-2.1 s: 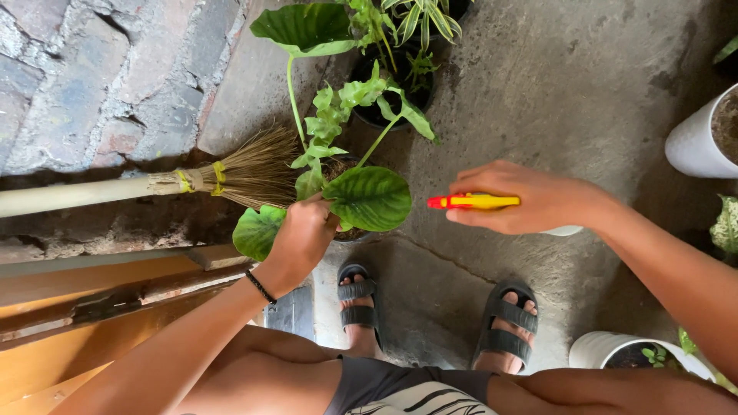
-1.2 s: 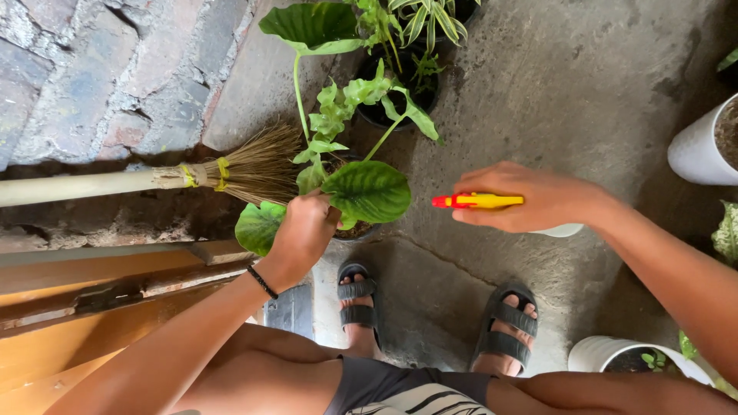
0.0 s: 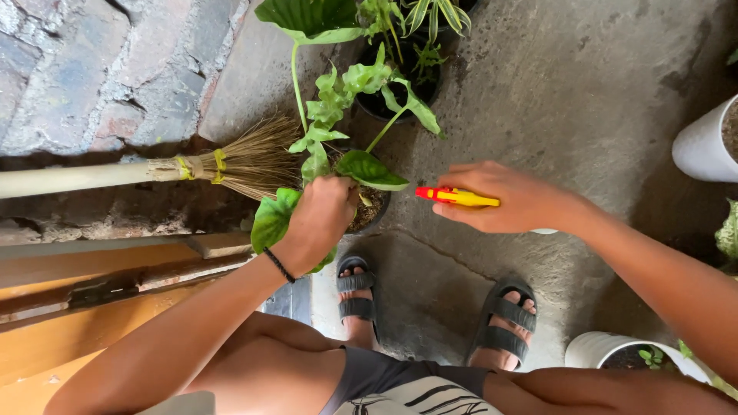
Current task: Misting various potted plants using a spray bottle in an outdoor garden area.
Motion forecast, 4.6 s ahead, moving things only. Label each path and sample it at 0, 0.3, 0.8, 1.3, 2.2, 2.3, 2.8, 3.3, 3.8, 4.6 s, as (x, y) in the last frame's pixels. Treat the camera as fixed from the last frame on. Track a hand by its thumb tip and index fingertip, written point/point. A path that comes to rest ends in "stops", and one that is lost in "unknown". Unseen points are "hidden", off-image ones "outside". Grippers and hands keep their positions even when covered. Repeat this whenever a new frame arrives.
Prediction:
white spray bottle with yellow and red trigger head: (487, 205) (489, 224) (455, 228) (458, 258) (451, 274) (453, 274) (460, 266) (469, 248) (472, 240) (491, 195)
left hand: (352, 196)/(351, 202) (365, 198)/(364, 200) (342, 152)/(356, 152) (224, 120)/(239, 118) (225, 117)/(241, 125) (224, 117)/(240, 126) (218, 122)/(234, 132) (220, 124)/(236, 130) (222, 124)/(236, 129) (225, 127)/(236, 137)
right hand: (436, 204)/(451, 216) (431, 225)/(445, 232) (413, 232)/(423, 236) (397, 272)/(408, 274) (390, 297)/(403, 295) (391, 295)/(406, 297) (399, 285)/(409, 283) (411, 258)/(422, 264) (422, 243)/(435, 248) (452, 165)/(465, 176)

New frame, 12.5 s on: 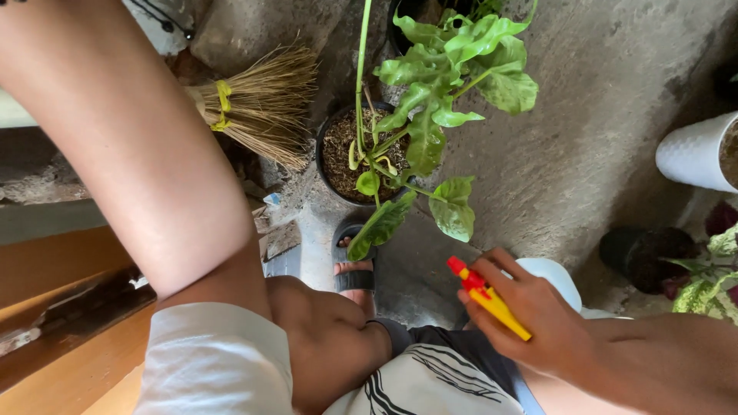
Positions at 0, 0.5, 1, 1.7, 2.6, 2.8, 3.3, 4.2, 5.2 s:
white spray bottle with yellow and red trigger head: (517, 293) (539, 270) (611, 252) outside outside outside outside outside outside
right hand: (459, 302)/(460, 287) (492, 263)/(493, 263) (598, 215)/(591, 220) outside outside outside outside outside outside

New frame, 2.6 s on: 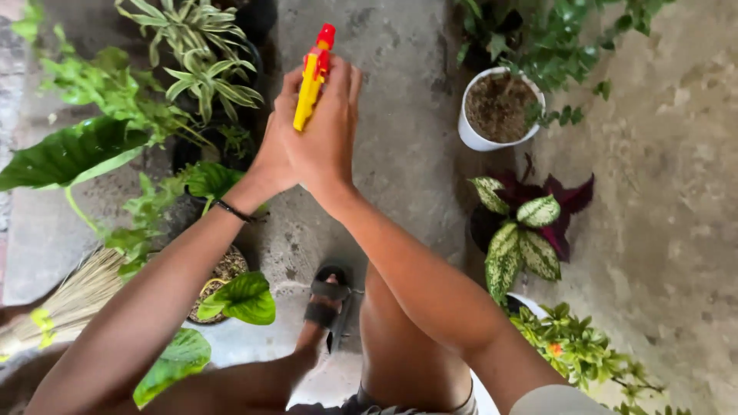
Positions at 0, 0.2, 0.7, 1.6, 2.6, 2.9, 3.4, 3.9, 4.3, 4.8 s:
white spray bottle with yellow and red trigger head: (314, 104) (359, 114) (402, 159) (405, 100) (399, 84) (393, 68) (413, 88) (408, 85) (402, 92) (421, 86)
left hand: (336, 119)/(315, 69) (366, 116)/(356, 77) (414, 132)/(416, 124) (423, 40)/(432, 35) (422, 57)/(446, 31) (412, 36)/(423, 23) (439, 60)/(444, 55) (433, 56)/(441, 48) (428, 67)/(442, 58) (449, 57)/(460, 49)
right hand: (291, 95)/(311, 71) (328, 97)/(358, 76) (416, 135)/(455, 101) (405, 166)/(459, 118) (405, 197)/(429, 157) (460, 337)/(466, 286) (478, 360)/(488, 300) (483, 363)/(491, 301) (484, 369)/(491, 305) (483, 373)/(488, 309)

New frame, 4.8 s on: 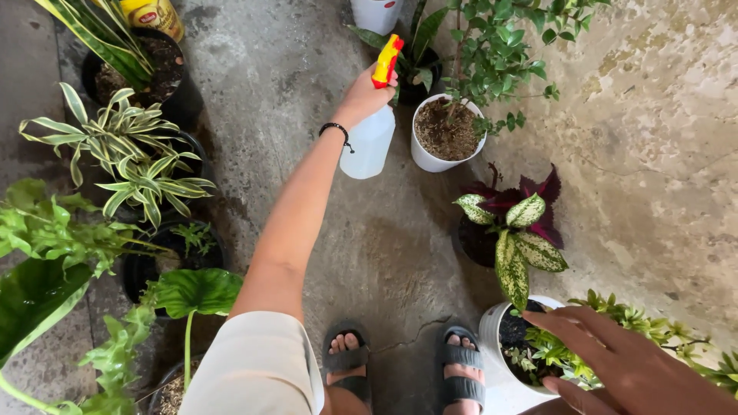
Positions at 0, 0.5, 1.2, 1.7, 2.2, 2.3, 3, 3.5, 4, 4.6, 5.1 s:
white spray bottle with yellow and red trigger head: (371, 121) (376, 115) (358, 140) (340, 126) (346, 132) (350, 135) (371, 137) (368, 124) (364, 82) (370, 60) (375, 55)
left hand: (389, 89)/(397, 79) (395, 82)/(400, 74) (375, 109)/(381, 103) (354, 94)/(356, 90) (361, 105)/(364, 99) (367, 106)/(370, 101) (392, 108)/(396, 106) (390, 101)/(392, 95) (386, 51)/(391, 45) (387, 27)/(392, 21) (393, 19)/(398, 13)
right hand: (547, 379)/(521, 310) (548, 385)/(520, 310) (545, 385)/(518, 310) (546, 385)/(517, 310) (545, 386)/(518, 310) (545, 385)/(517, 311) (548, 389)/(523, 317) (545, 386)/(517, 308) (521, 337)/(504, 289) (513, 343)/(499, 274) (510, 348)/(500, 278)

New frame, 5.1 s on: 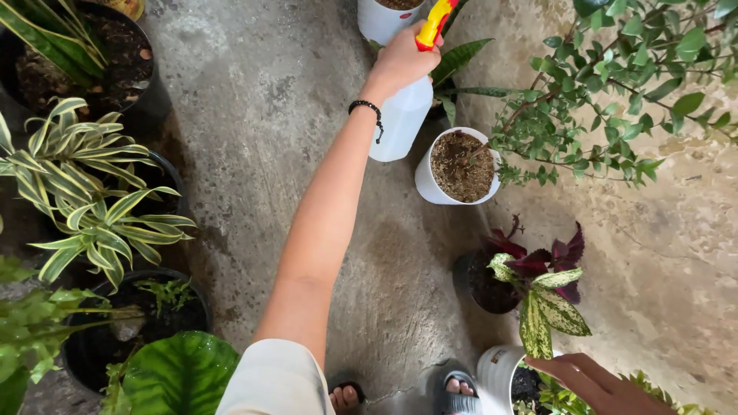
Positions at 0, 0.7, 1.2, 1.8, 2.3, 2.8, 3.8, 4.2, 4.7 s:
white spray bottle with yellow and red trigger head: (405, 92) (414, 92) (407, 102) (393, 131) (379, 151) (366, 157) (392, 165) (393, 171) (398, 179)
left hand: (433, 55)/(439, 49) (443, 54)/(450, 46) (435, 66)/(440, 59) (419, 98)/(426, 90) (407, 119)/(409, 114) (390, 126)/(394, 120) (427, 130)/(430, 126) (427, 138)/(432, 134) (431, 152)/(429, 144)
right hand: outside/(528, 353) outside/(535, 359) outside/(536, 367) outside/(538, 380) outside/(550, 385) outside/(560, 386) outside/(560, 409) outside outside

